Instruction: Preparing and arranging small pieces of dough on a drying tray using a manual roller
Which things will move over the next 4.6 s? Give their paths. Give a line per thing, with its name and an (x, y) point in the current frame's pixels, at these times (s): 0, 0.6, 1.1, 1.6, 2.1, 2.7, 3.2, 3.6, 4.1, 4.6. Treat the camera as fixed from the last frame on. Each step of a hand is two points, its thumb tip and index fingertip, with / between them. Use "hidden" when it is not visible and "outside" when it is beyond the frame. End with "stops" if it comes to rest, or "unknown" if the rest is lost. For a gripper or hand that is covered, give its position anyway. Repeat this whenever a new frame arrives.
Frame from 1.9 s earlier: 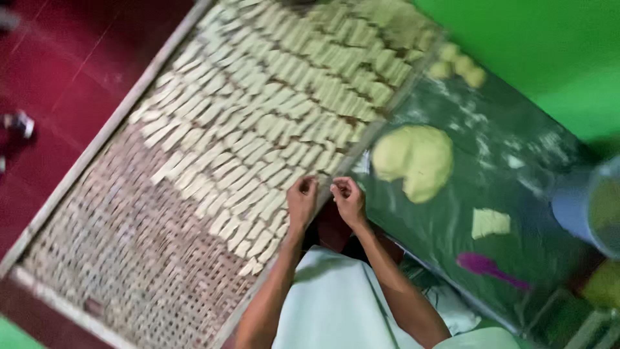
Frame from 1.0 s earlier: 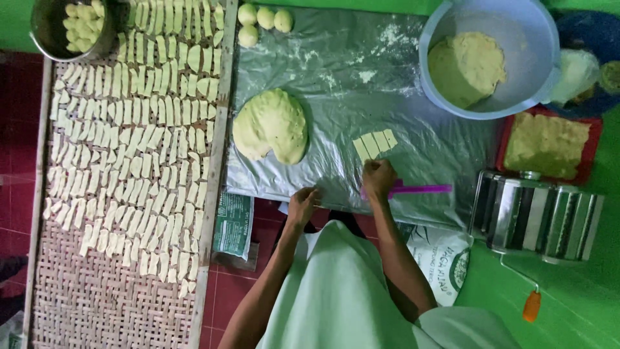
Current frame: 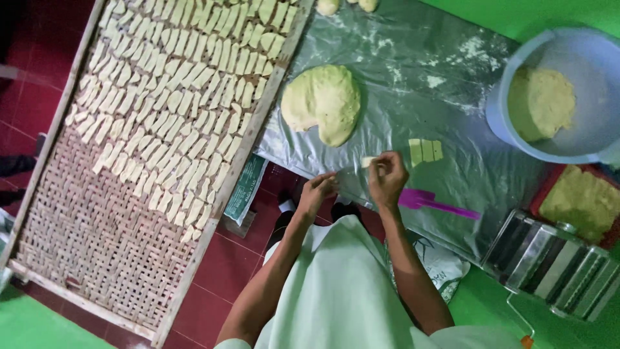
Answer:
flat dough strip: (371, 162) (240, 175) (81, 157) (14, 141) (26, 135) (45, 187) stops
flat dough strip: (416, 151) (416, 151) (416, 151) (416, 151) (416, 151) (416, 151) (416, 151) (416, 151) (416, 151) (373, 199)
left hand: (333, 179)/(335, 175) (223, 184)/(221, 174) (49, 168)/(42, 166) outside outside outside (226, 186)/(229, 180) (299, 216)/(303, 213) (304, 225)/(307, 220) (316, 228)/(319, 224)
right hand: (376, 160)/(378, 160) (236, 167)/(238, 164) (72, 148)/(71, 144) (0, 129)/(1, 124) (4, 123)/(0, 124) (1, 123)/outside (244, 161)/(247, 156) (354, 195)/(356, 193) (376, 201)/(377, 201) (374, 206)/(377, 204)

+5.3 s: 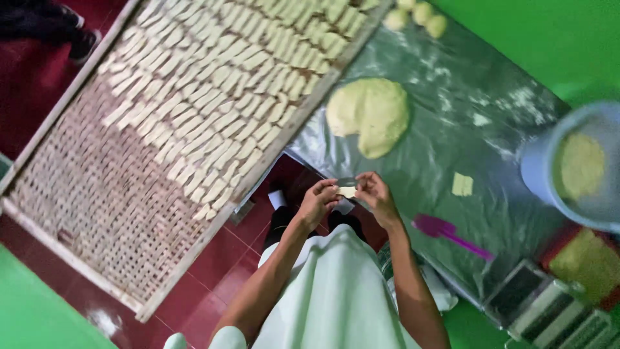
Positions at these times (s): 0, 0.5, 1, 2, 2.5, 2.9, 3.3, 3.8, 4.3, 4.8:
flat dough strip: (347, 192) (243, 166) (97, 104) (14, 45) outside (49, 133) stops
flat dough strip: (458, 184) (458, 184) (458, 184) (458, 184) (458, 184) (458, 184) (458, 184) (458, 184) (458, 184) (387, 202)
left hand: (336, 188)/(336, 182) (211, 163)/(215, 161) (58, 103)/(61, 103) (13, 54)/(8, 49) (16, 56)/(22, 51) (27, 82)/(27, 77) (209, 164)/(213, 157) (286, 203)/(287, 199) (307, 217)/(307, 211) (335, 222)/(340, 224)
right hand: (354, 195)/(357, 179) (222, 156)/(221, 146) (77, 98)/(83, 88) (53, 45)/(49, 43) (53, 42)/(47, 40) (79, 60)/(75, 54) (270, 159)/(272, 157) (384, 213)/(387, 213) (401, 219)/(406, 219) (394, 218)/(402, 213)

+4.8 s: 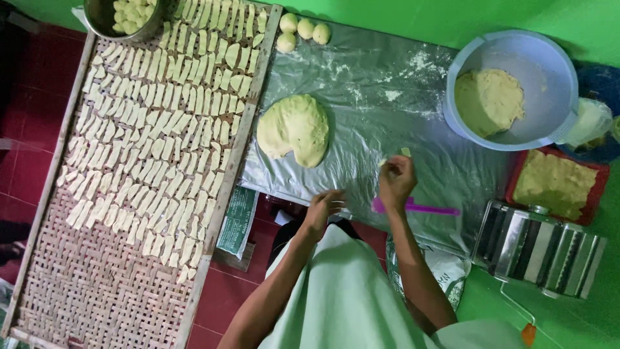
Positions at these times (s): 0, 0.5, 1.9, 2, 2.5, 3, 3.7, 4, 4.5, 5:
flat dough strip: (384, 163) (341, 188) (332, 179) (330, 187) (237, 205) hidden hidden hidden outside outside
flat dough strip: (406, 152) (406, 152) (369, 164) (353, 171) (237, 185) (103, 199) outside outside outside outside
left hand: (338, 190)/(344, 191) (335, 179)/(339, 177) (338, 168)/(338, 165) (330, 172)/(330, 167) (235, 195)/(236, 194) (100, 201)/(102, 200) outside outside outside outside
right hand: (387, 165)/(392, 158) (357, 187)/(359, 183) (377, 160)/(379, 152) (358, 164)/(360, 158) (237, 174)/(234, 167) (106, 196)/(101, 183) outside outside outside outside

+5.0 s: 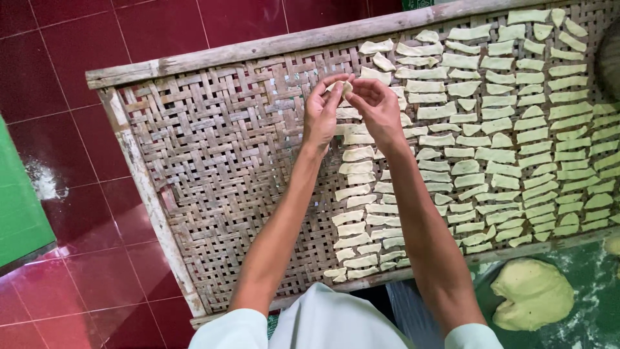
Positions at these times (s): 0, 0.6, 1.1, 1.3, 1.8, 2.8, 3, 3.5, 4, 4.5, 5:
flat dough strip: (341, 88) (339, 81) (337, 77) (305, 129) stops
left hand: (341, 82)/(347, 73) (330, 80)/(329, 72) (324, 76)/(328, 70) (316, 79)/(324, 72) (389, 205)/(392, 199) outside outside outside outside outside outside
right hand: (342, 95)/(351, 83) (352, 78)/(359, 73) (350, 73)/(349, 71) (357, 76)/(357, 70) (403, 195)/(405, 188) outside outside outside outside outside outside

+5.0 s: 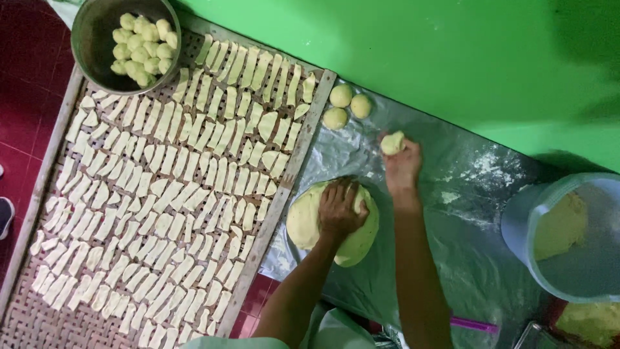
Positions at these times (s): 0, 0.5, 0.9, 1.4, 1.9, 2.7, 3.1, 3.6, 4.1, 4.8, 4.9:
small dough ball: (392, 143) (374, 250) (373, 284) (358, 339) outside outside outside outside outside outside outside
left hand: (363, 201)/(357, 182) (359, 207)/(356, 192) (353, 257)/(355, 246) (363, 325)/(367, 316) outside outside outside outside outside outside outside
right hand: (408, 137)/(400, 133) (370, 234)/(363, 240) (373, 273)/(379, 268) outside/(355, 340) outside outside outside outside outside outside outside

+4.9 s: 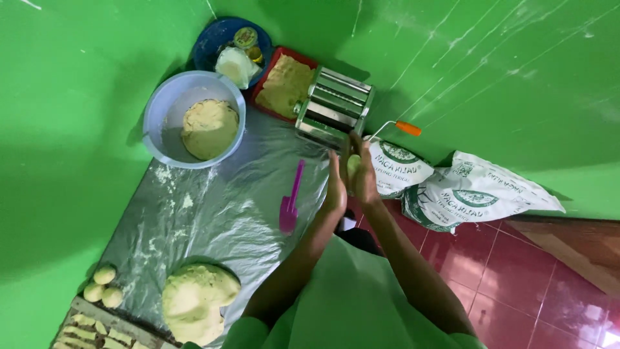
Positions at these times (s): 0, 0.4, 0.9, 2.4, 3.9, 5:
small dough ball: (354, 166) (341, 166) (355, 164) (335, 151) (337, 164) (337, 169)
left hand: (329, 156)/(333, 148) (309, 139)/(329, 137) (344, 163)/(343, 164) (344, 153)/(338, 151) (347, 160)/(339, 163) (343, 164)/(336, 158)
right hand: (370, 138)/(359, 134) (358, 154)/(347, 145) (372, 136)/(366, 126) (331, 164)/(329, 161) (329, 172)/(329, 181) (327, 178)/(329, 170)

